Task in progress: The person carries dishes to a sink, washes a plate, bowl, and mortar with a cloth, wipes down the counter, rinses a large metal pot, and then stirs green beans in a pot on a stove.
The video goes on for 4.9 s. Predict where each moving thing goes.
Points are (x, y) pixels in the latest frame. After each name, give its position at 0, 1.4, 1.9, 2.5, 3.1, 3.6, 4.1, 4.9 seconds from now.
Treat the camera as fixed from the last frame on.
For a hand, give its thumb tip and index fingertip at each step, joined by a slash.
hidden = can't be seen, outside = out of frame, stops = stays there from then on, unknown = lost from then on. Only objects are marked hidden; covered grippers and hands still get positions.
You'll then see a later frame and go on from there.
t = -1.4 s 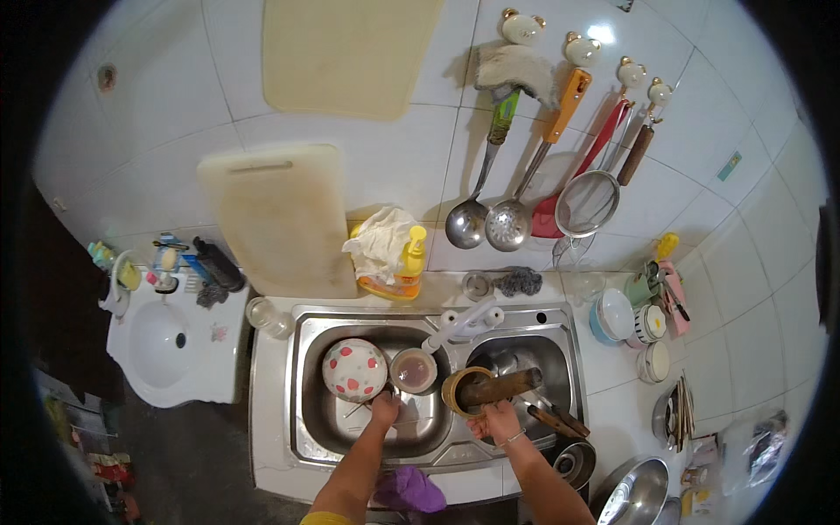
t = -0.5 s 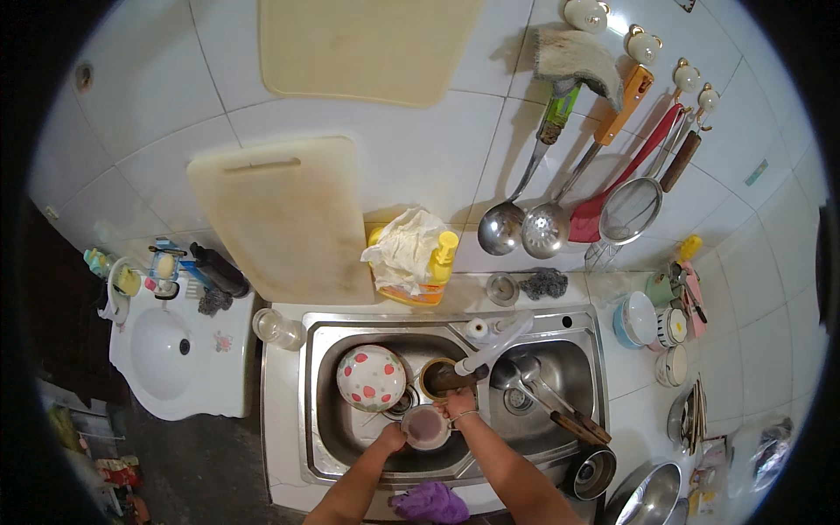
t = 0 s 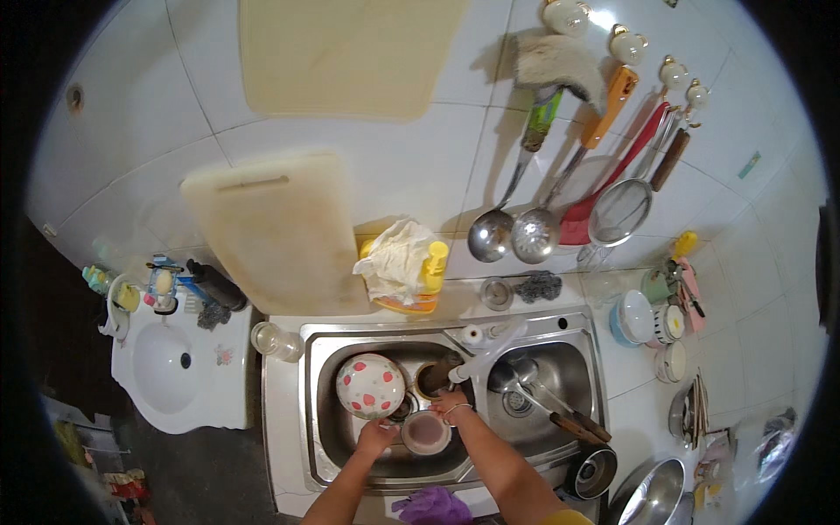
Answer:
wooden pestle: (441, 371) (442, 382) (446, 376) (461, 388) (479, 405) (481, 400) (469, 398) (374, 398)
left hand: (398, 428)/(388, 425) (427, 375)/(426, 378) (429, 375)/(433, 372) (425, 401)/(429, 404) (436, 374)/(444, 374) (431, 383)/(442, 375) (419, 372)/(438, 378) (391, 410)/(369, 402)
right hand: (441, 392)/(444, 391) (440, 368)/(442, 372) (453, 361)/(451, 355) (487, 382)/(497, 377) (507, 427)/(517, 414) (524, 396)/(517, 408) (509, 405)/(506, 405) (460, 412)/(461, 405)

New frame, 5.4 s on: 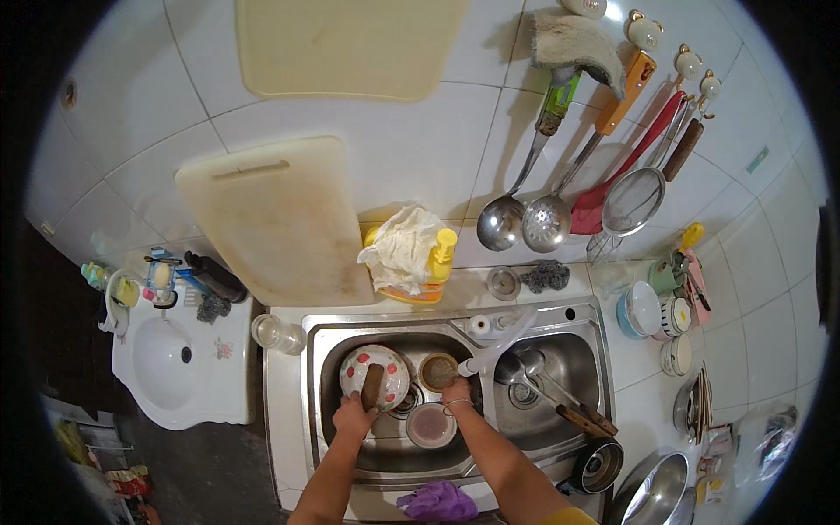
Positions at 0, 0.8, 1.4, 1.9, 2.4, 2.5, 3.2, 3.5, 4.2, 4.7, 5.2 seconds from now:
tan mortar: (438, 371) (443, 377) (448, 377) (440, 381) (444, 385) (442, 395) (448, 393) stops
left hand: (376, 412)/(356, 399) (430, 389)/(411, 359) (427, 378)/(417, 361) (402, 371)/(432, 369) (411, 370)/(436, 373) (413, 379)/(440, 389) (423, 361)/(448, 367) (421, 369)/(425, 364) (436, 377)/(440, 367) (439, 380)/(428, 373) (435, 386)/(419, 374)
right hand: (449, 378)/(451, 379) (449, 383)/(443, 394) (467, 382)/(464, 375) (454, 382)/(458, 370) (451, 382)/(457, 359) (440, 391)/(455, 363) (439, 391)/(466, 354) (455, 366)/(456, 348) (463, 380)/(459, 362) (477, 347)/(481, 328) (475, 335)/(481, 315)

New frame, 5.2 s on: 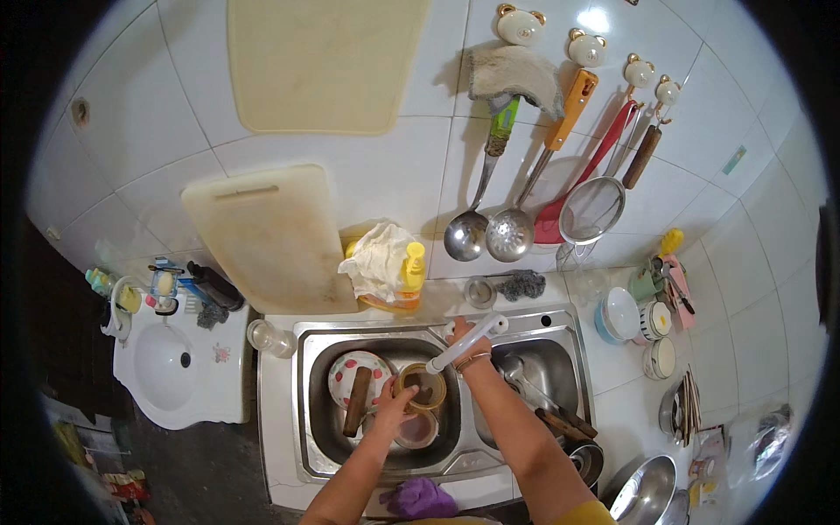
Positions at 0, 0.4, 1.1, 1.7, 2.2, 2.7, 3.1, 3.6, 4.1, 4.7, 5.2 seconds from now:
tan mortar: (420, 388) (430, 400) (440, 405) (424, 420) (426, 425) (418, 426) (423, 432) (439, 421) (437, 419) (481, 411) (601, 351)
wooden pestle: (357, 400) (357, 400) (357, 400) (357, 400) (357, 400) (357, 400) (358, 391) (347, 399) (358, 429) (469, 430) (615, 351)
left hand: (414, 388)/(401, 378) (403, 390)/(433, 408) (397, 405)/(394, 406) (404, 416)/(418, 419) (398, 412)/(422, 411) (394, 411)/(412, 409) (380, 400)/(362, 389) (349, 394)/(357, 401) (370, 439)/(349, 412) (475, 444)/(467, 417) (604, 379)/(602, 343)
right hand: (452, 341)/(458, 323) (426, 408)/(450, 372) (457, 389)/(438, 394) (428, 408)/(437, 401) (428, 441)/(457, 396) (441, 421)/(437, 422) (440, 433)/(432, 437) (457, 424)/(444, 431) (458, 419)/(465, 413) (504, 416)/(511, 413) (621, 350)/(620, 354)

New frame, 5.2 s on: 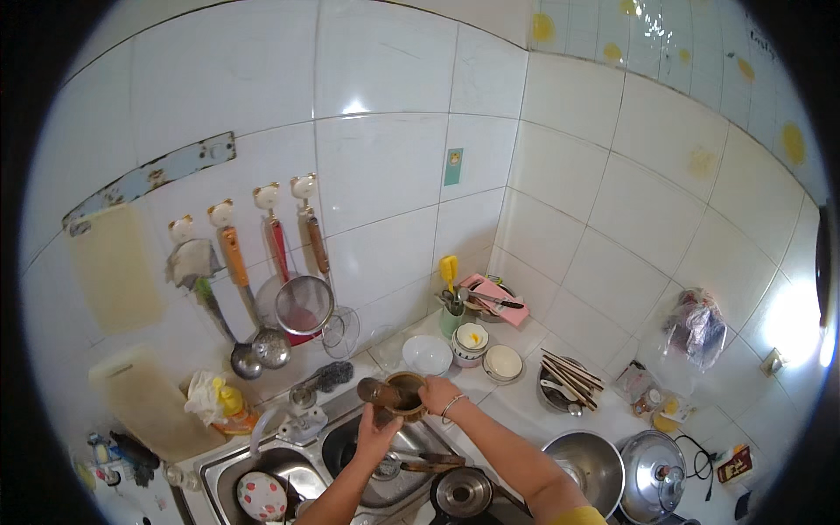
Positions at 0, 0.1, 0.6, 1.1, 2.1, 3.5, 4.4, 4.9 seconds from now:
tan mortar: (406, 396) (413, 368) (422, 311) (417, 335) (419, 323) stops
wooden pestle: (383, 394) (394, 364) (408, 300) (405, 323) (410, 310) stops
left hand: (398, 418)/(380, 392) (409, 388)/(393, 363) (387, 347)/(372, 337) (351, 384)/(344, 377) outside outside outside outside
right hand: (418, 387)/(427, 389) (430, 361)/(437, 363) (433, 307)/(438, 311) (427, 346)/(430, 344) outside/(340, 519) outside outside outside

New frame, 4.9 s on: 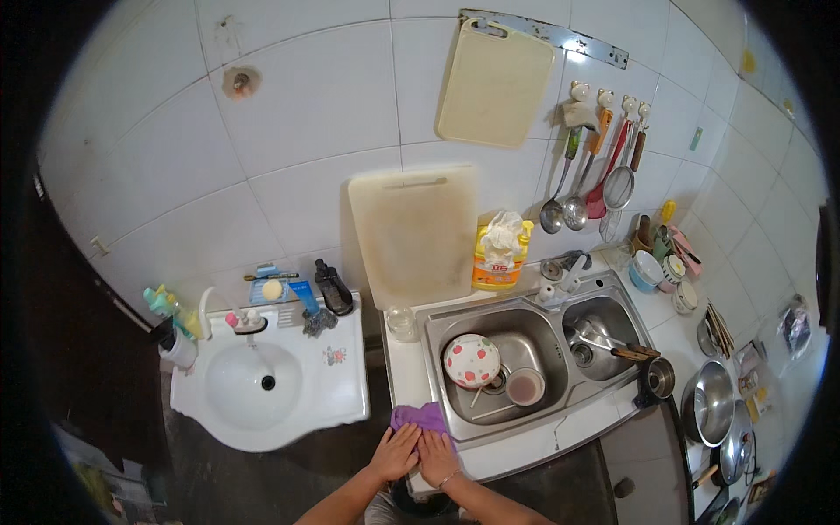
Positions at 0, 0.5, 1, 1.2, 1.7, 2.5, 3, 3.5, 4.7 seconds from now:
purple cloth: (420, 423) (418, 374) (464, 317) (445, 322) (410, 324) (418, 412) (435, 447) (431, 428) (580, 416)
clear glass jar: (402, 323) (399, 329) (401, 325) (394, 324) (368, 313) (398, 321) (405, 323) stops
left hand: (418, 453)/(417, 429) (405, 355)/(387, 334) (411, 342)/(393, 317) (403, 341)/(386, 317) (381, 334)/(362, 308) (404, 337)/(384, 312) (419, 465)/(423, 443) (430, 445)/(426, 422) (619, 407)/(613, 400)
right hand: (421, 456)/(422, 434) (418, 390)/(421, 372) (459, 333)/(466, 325) (438, 341)/(447, 327) (394, 342)/(398, 325) (402, 443)/(409, 419) (425, 480)/(427, 456) (448, 449)/(444, 431) (589, 444)/(593, 425)

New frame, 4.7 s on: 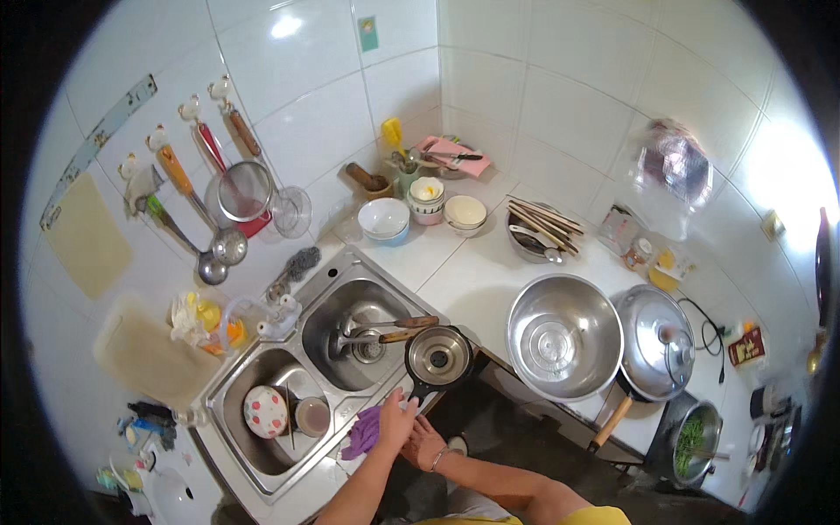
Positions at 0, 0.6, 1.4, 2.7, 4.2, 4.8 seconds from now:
purple cloth: (366, 430) (389, 434) (446, 349) (447, 257) (477, 292) (477, 292)
small steel pot with black handle: (438, 357) (421, 362) (381, 403) (419, 391) (417, 381) (417, 381)
large stainless steel basin: (566, 337) (566, 337) (566, 337) (566, 337) (541, 309) (363, 317)
left hand: (412, 402)/(404, 394) (386, 395)/(389, 391) (355, 440)/(360, 437) (383, 426)/(385, 425) (487, 346)/(485, 337) (342, 393)/(327, 382)
right hand: (403, 450)/(395, 429) (417, 455)/(406, 430) (448, 368)/(447, 347) (442, 275)/(447, 258) (618, 329)/(604, 327) (462, 283)/(448, 282)

